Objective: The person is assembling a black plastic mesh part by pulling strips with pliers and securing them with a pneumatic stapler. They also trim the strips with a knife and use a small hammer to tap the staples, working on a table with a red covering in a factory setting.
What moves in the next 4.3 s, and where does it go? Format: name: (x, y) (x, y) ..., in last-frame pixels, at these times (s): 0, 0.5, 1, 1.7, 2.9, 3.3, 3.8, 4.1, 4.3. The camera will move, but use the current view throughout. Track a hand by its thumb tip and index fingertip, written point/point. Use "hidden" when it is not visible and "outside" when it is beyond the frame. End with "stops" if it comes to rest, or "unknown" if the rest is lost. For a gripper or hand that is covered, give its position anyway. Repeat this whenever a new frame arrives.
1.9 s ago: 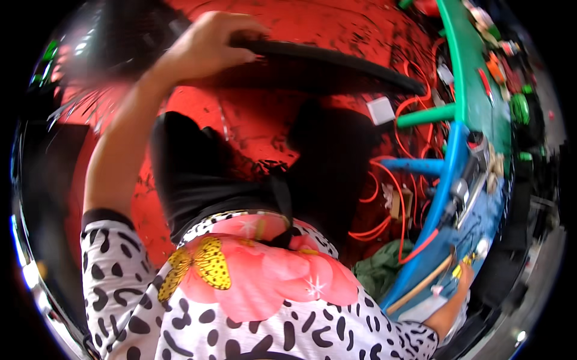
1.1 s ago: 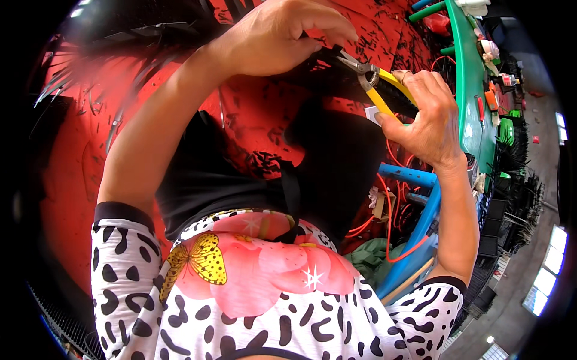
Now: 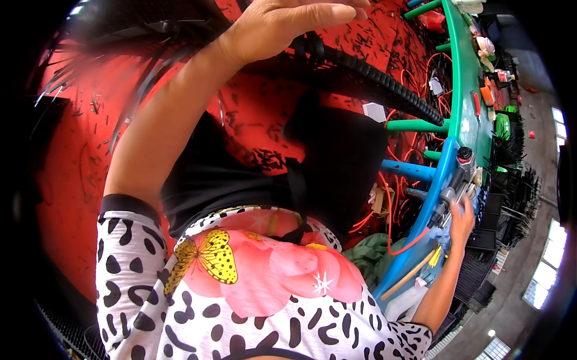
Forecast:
black woven plastic mesh frame: (279, 63) (287, 78) (350, 82) (339, 89) (329, 83) (327, 80) stops
left hand: (340, 14)/(360, 6) (343, 7)/outside (363, 39)/(378, 20) (326, 79)/(315, 66) (316, 82)/(336, 66) (310, 71)/(338, 57) (309, 69)/(338, 58) (309, 65)/(333, 56) (314, 61)/(335, 51)
right hand: (453, 200)/(462, 193) (321, 61)/(330, 47) (376, 38)/(373, 37) (367, 57)/(365, 75) (349, 47)/(340, 12) (339, 35)/(330, 32) (332, 54)/(316, 42) (339, 58)/(315, 45) (352, 55)/(354, 30)

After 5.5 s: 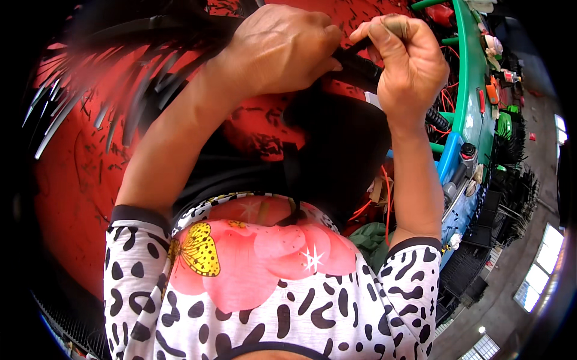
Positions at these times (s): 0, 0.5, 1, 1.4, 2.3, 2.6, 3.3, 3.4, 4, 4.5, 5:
black woven plastic mesh frame: (347, 70) (352, 61) (344, 52) (263, 40) (243, 45) (244, 45) (251, 49) (254, 50) (238, 43) (333, 64) (321, 46)
gray pneumatic stapler: (462, 171) (462, 171) (462, 171) (457, 181) (477, 199) (451, 181) (440, 165) (442, 169) (502, 243) (491, 225) (472, 189)
left hand: (330, 65)/(314, 46) (332, 64)/(321, 43) (317, 30)/(330, 21) (360, 62)/(368, 50) (358, 63)/(366, 56) (376, 72)/(370, 66) (379, 70)/(376, 68) (377, 71)/(375, 69) (356, 72)/(368, 62) (322, 46)/(333, 26) (327, 20)/outside
right hand: (374, 20)/(376, 27) (335, 8)/(337, 16) outside/(381, 5) (455, 172)/(469, 182) (441, 211)/(440, 195) (406, 207)/(413, 167) (401, 200)/(406, 148) (402, 201)/(406, 150) (468, 193)/(464, 192) (445, 161)/(462, 166) (426, 244)/(430, 244)

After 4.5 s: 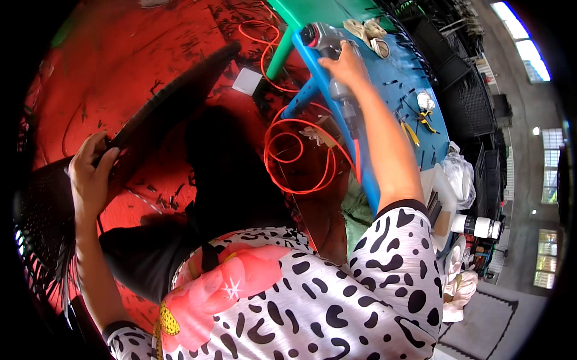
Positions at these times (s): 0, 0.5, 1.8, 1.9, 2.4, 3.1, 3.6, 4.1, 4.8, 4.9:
black woven plastic mesh frame: (131, 144) (110, 151) (94, 182) (86, 194) (92, 180) (108, 165) (113, 168) (90, 199) (126, 146) (130, 139)
yellow-handled cutting pliers: (410, 132) (408, 139) (114, 105) (189, 55) (408, 142) stops
left hand: (111, 150)/(104, 131) (94, 139)/(82, 104) (98, 150)/(97, 130) (79, 165)/(93, 129) (61, 146)/(82, 97) (89, 134)/(76, 113) (89, 158)/(77, 140) (122, 142)/(117, 131) (109, 140)/(107, 132) (102, 137)/(100, 128)
right hand: (322, 59)/(347, 42) (404, 133)/(409, 127) (175, 75)/(164, 53) (245, 46)/(245, 21) (392, 91)/(406, 83) (113, 121)/(112, 117) (113, 125)/(119, 122) (108, 128)/(118, 128) (199, 86)/(201, 68) (299, 68)/(302, 55)

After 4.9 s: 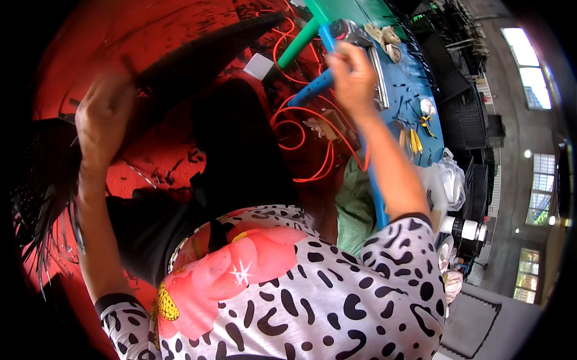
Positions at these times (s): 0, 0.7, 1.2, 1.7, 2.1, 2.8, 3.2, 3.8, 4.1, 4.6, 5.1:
black woven plastic mesh frame: (151, 94) (118, 92) (116, 108) (119, 109) (116, 109) (132, 90) (126, 105) (88, 140) (88, 147) (92, 143) (100, 150)
yellow-handled cutting pliers: (414, 139) (409, 137) (296, 63) (149, 113) (146, 113) (195, 150) (408, 124) (402, 137) (396, 146) stops
left hand: (121, 88)/(121, 78) (90, 75)/(88, 72) (102, 75)/(99, 78) (109, 81)/(105, 87) (101, 81)/(98, 88) (109, 92)/(112, 84) (105, 91)/(117, 90) (143, 90)/(130, 76) (144, 93)/(133, 82) (153, 92)/(135, 83) (162, 97)/(145, 92)
right hand: (330, 56)/(335, 45) (405, 137)/(417, 132) (328, 90)/(296, 64) (164, 115)/(151, 131) (169, 108)/(146, 132) (220, 163)/(186, 155) (406, 117)/(407, 118) (222, 75)/(217, 46) (140, 89)/(139, 79) (149, 47)/(157, 61) (123, 48)/(138, 52)

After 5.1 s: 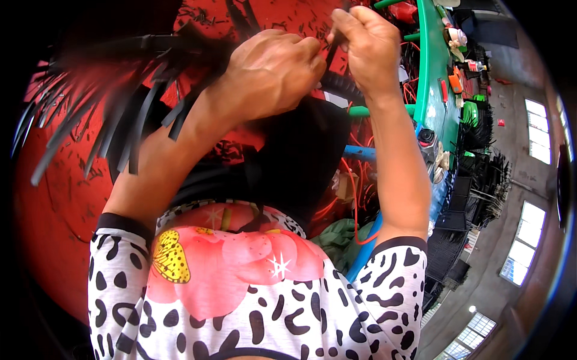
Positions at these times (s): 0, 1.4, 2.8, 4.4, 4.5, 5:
black woven plastic mesh frame: (212, 54) (210, 36) (281, 60) (211, 30) (213, 30) (221, 16)
left hand: (310, 81)/(307, 63) (297, 49)/(328, 44) (299, 35)/(311, 28) (311, 56)/(323, 36) (312, 56)/(324, 38) (316, 40)/(328, 30)
right hand: (336, 14)/(337, 30) (320, 39)/(309, 31) (310, 45)/(321, 39) (315, 37)/(312, 37) (317, 39)/(313, 40) (320, 43)/(351, 28)

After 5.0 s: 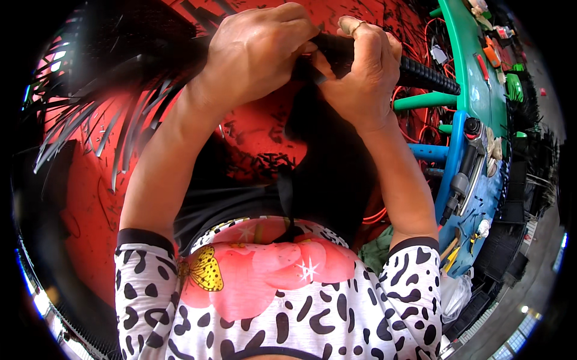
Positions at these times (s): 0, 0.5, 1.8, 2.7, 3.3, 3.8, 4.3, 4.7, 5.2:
black woven plastic mesh frame: (200, 56) (198, 56) (198, 82) (203, 76) (202, 84) (204, 79) (207, 74) (216, 72) (224, 67)
gray pneumatic stapler: (470, 157) (470, 157) (470, 157) (471, 156) (489, 165) (438, 167) (426, 158) (429, 148) (427, 154)
left hand: (304, 47)/(310, 33) (301, 45)/(314, 31) (299, 79)/(300, 57) (308, 69)/(315, 52) (308, 75)/(307, 63) (319, 76)/(309, 65) (310, 67)/(315, 64) (321, 68)/(322, 68) (324, 67)/(334, 54)
right hand: (316, 46)/(337, 21) (313, 45)/(337, 15) (306, 56)/(303, 57) (466, 145)/(487, 151) (478, 159)/(479, 166) (414, 224)/(414, 162) (394, 219)/(394, 201) (396, 212)/(396, 196) (396, 207)/(391, 158)

